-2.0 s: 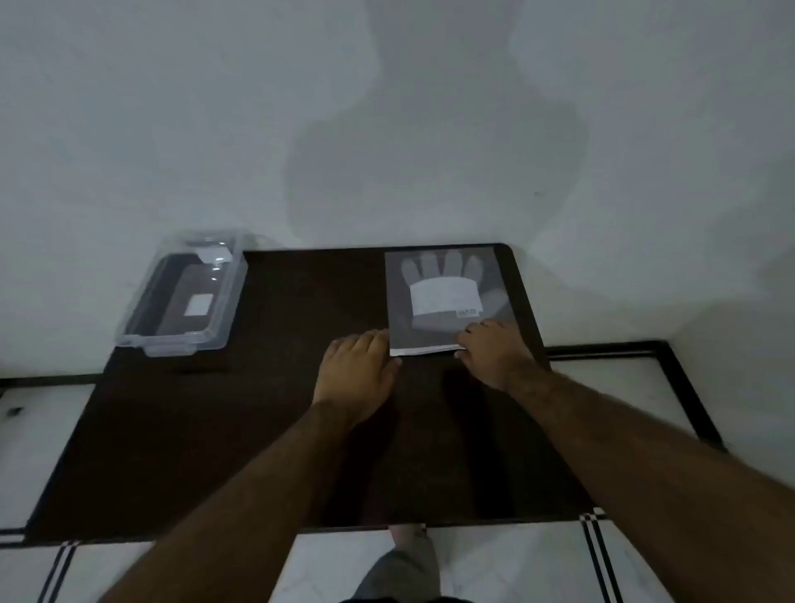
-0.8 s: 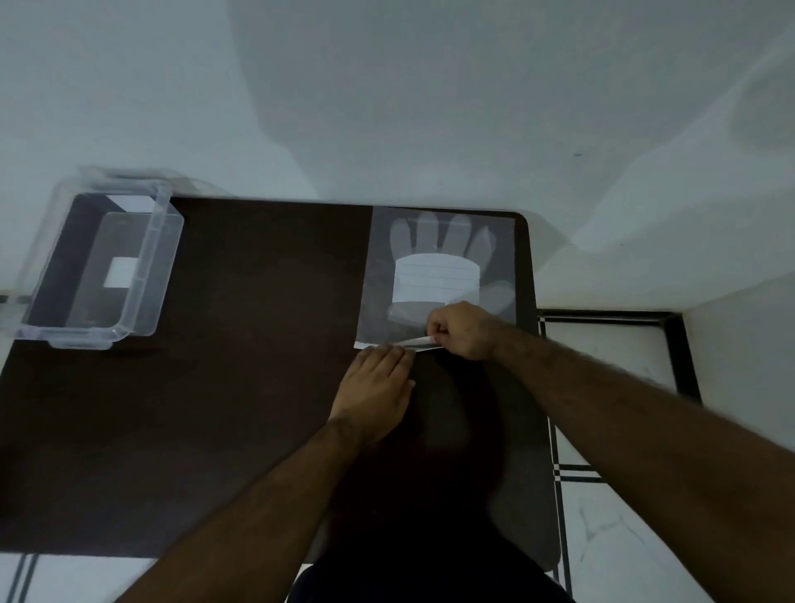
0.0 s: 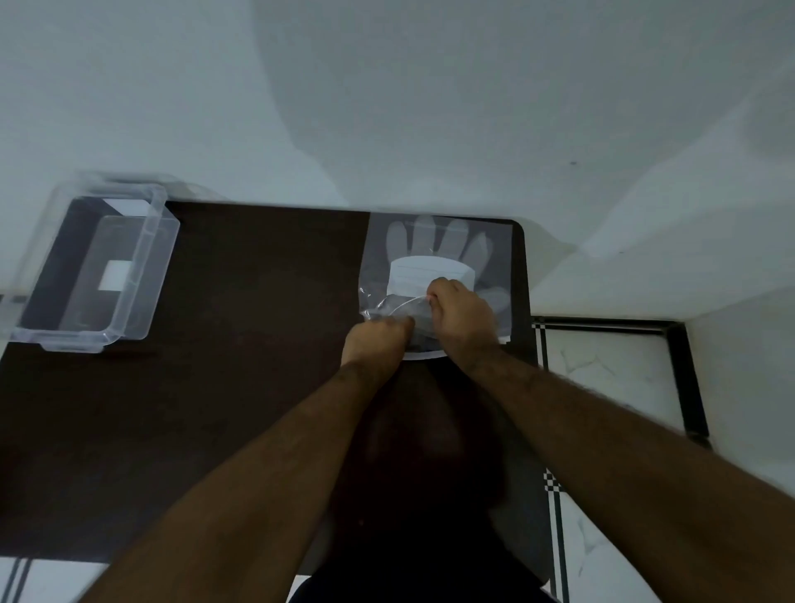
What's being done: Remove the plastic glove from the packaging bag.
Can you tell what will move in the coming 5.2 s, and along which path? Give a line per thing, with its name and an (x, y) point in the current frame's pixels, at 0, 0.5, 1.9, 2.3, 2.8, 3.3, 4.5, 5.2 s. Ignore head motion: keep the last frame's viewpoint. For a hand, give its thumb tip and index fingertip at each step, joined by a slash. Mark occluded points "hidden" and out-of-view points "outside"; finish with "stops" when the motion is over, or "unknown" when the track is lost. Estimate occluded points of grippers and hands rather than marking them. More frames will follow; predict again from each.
clear zip packaging bag: (434, 276) (432, 269) (426, 289) (430, 303) (407, 336) stops
translucent plastic glove: (432, 276) (429, 273) (421, 358) (393, 415) (372, 432) (373, 433) (382, 426) (381, 427)
translucent plastic glove: (432, 276) (429, 273) (421, 358) (394, 421) (369, 445) (366, 453) (364, 458) (362, 468)
left hand: (396, 330)/(401, 326) (401, 318)/(398, 322) (383, 432)/(393, 409) (375, 497)/(366, 480) (351, 545)/(350, 529) (343, 546)/(341, 494) (321, 506)/(323, 500) (325, 507)/(327, 498)
right hand: (430, 293)/(434, 297) (428, 291)/(433, 294) (422, 287)/(421, 264) (396, 348)/(394, 324) (381, 491)/(379, 461) (382, 489)/(378, 459) (329, 503)/(333, 503) (339, 497)/(338, 493)

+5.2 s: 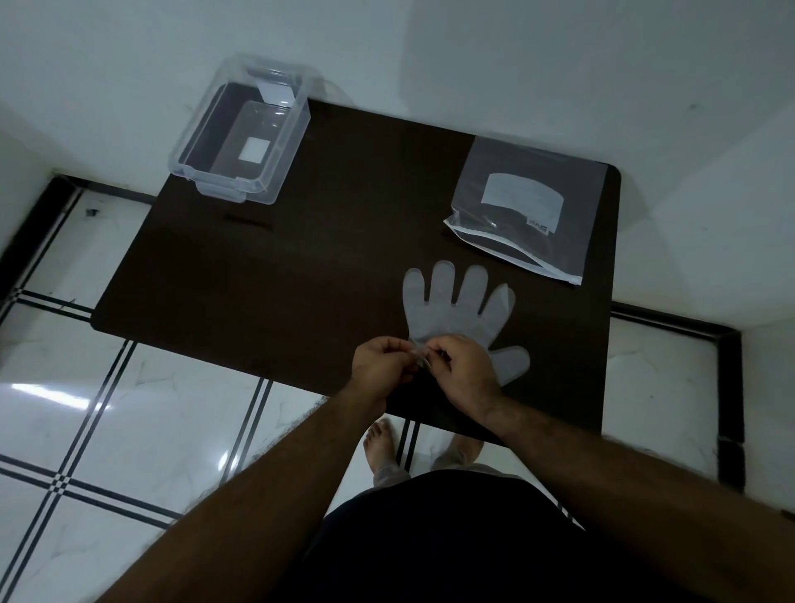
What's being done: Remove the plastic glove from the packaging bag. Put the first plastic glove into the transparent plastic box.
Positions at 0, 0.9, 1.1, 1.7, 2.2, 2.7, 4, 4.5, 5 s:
translucent plastic glove: (455, 326) (465, 327) (472, 305) (535, 299) (618, 162) (466, 85) outside outside (235, 83)
translucent plastic glove: (455, 328) (442, 345) (462, 352) (454, 332) stops
left hand: (413, 358)/(414, 353) (437, 345)/(439, 326) (464, 360)/(476, 335) (473, 287)/(481, 280) (595, 108)/(615, 72) (434, 4)/(431, 23) outside outside (196, 113)/(203, 108)
right hand: (427, 352)/(426, 350) (481, 310)/(477, 315) (502, 296)/(497, 300) (541, 220)/(534, 227) outside/(643, 1) (543, 6)/(543, 5) outside outside (243, 118)/(244, 121)

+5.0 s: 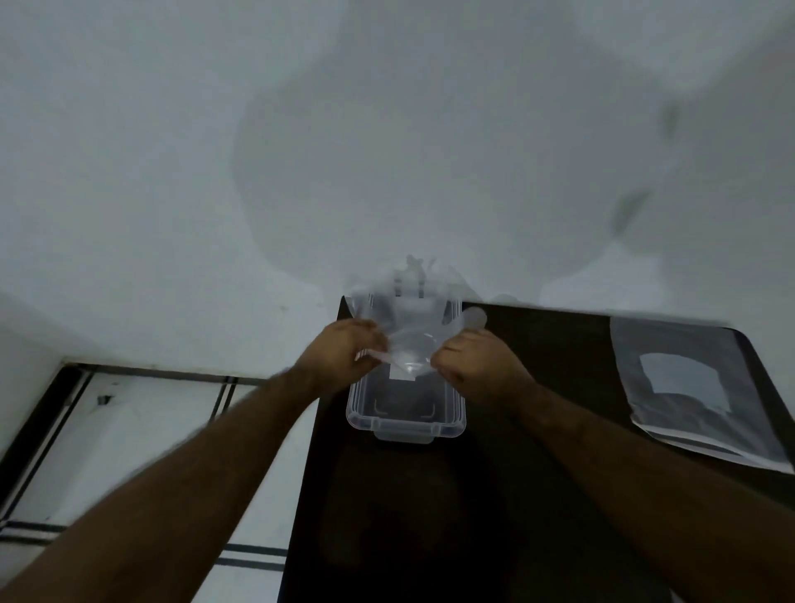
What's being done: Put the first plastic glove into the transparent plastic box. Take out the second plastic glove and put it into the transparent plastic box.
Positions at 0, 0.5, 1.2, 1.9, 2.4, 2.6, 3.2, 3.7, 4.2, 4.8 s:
translucent plastic glove: (414, 321) (408, 356) (404, 362) (404, 359) (413, 366) stops
translucent plastic glove: (664, 542) (664, 542) (664, 542) (664, 542) (664, 542) (664, 542) (664, 542) (658, 568) (681, 601) (585, 412)
left hand: (380, 359)/(385, 352) (375, 386)/(381, 379) (381, 408)/(384, 399) (377, 390)/(374, 382) (393, 400)/(399, 393) (472, 465)/(471, 440) outside outside outside outside
right hand: (444, 364)/(445, 367) (436, 413)/(420, 408) (421, 402)/(419, 379) (420, 401)/(414, 372) (448, 389)/(443, 373) (503, 442)/(495, 415) outside outside outside (785, 531)/(781, 517)

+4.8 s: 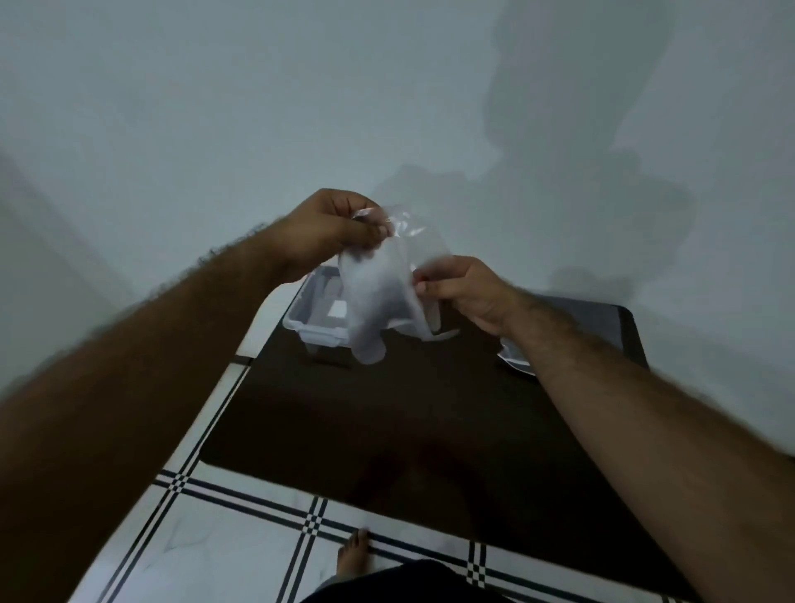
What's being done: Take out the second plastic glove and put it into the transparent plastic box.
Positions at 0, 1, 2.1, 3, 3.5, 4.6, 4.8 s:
translucent plastic glove: (388, 283) (313, 255) (314, 244) (337, 193) (352, 234) (348, 309) (347, 309)
left hand: (375, 239)/(384, 237) (274, 196)/(281, 196) (294, 201)/(301, 200) (298, 151)/(297, 153) (303, 249)/(305, 247) (312, 308)/(315, 309) (313, 312)/(314, 312)
right hand: (417, 293)/(412, 283) (351, 263)/(361, 253) (286, 188)/(303, 186) (342, 169)/(340, 166) (337, 259)/(337, 260) (330, 326)/(339, 325) (329, 313)/(341, 320)

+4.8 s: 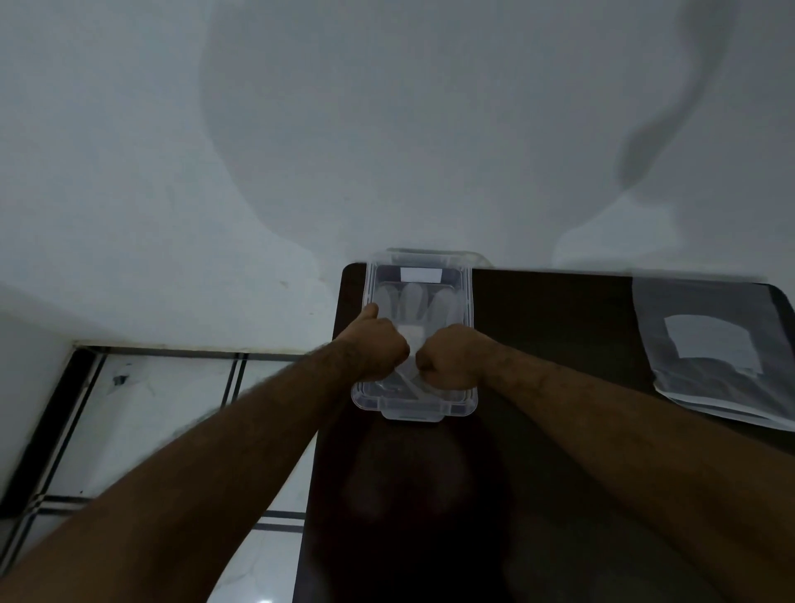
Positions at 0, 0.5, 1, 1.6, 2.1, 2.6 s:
left hand: (383, 360)/(383, 359) (387, 376)/(385, 372) (390, 330)/(394, 320) (394, 331)/(393, 320) (381, 369)/(389, 360) (380, 368)/(382, 361)
right hand: (419, 371)/(431, 371) (429, 367)/(417, 342) (423, 365)/(414, 342) (422, 364)/(421, 346) (433, 379)/(426, 366) (429, 373)/(427, 364)

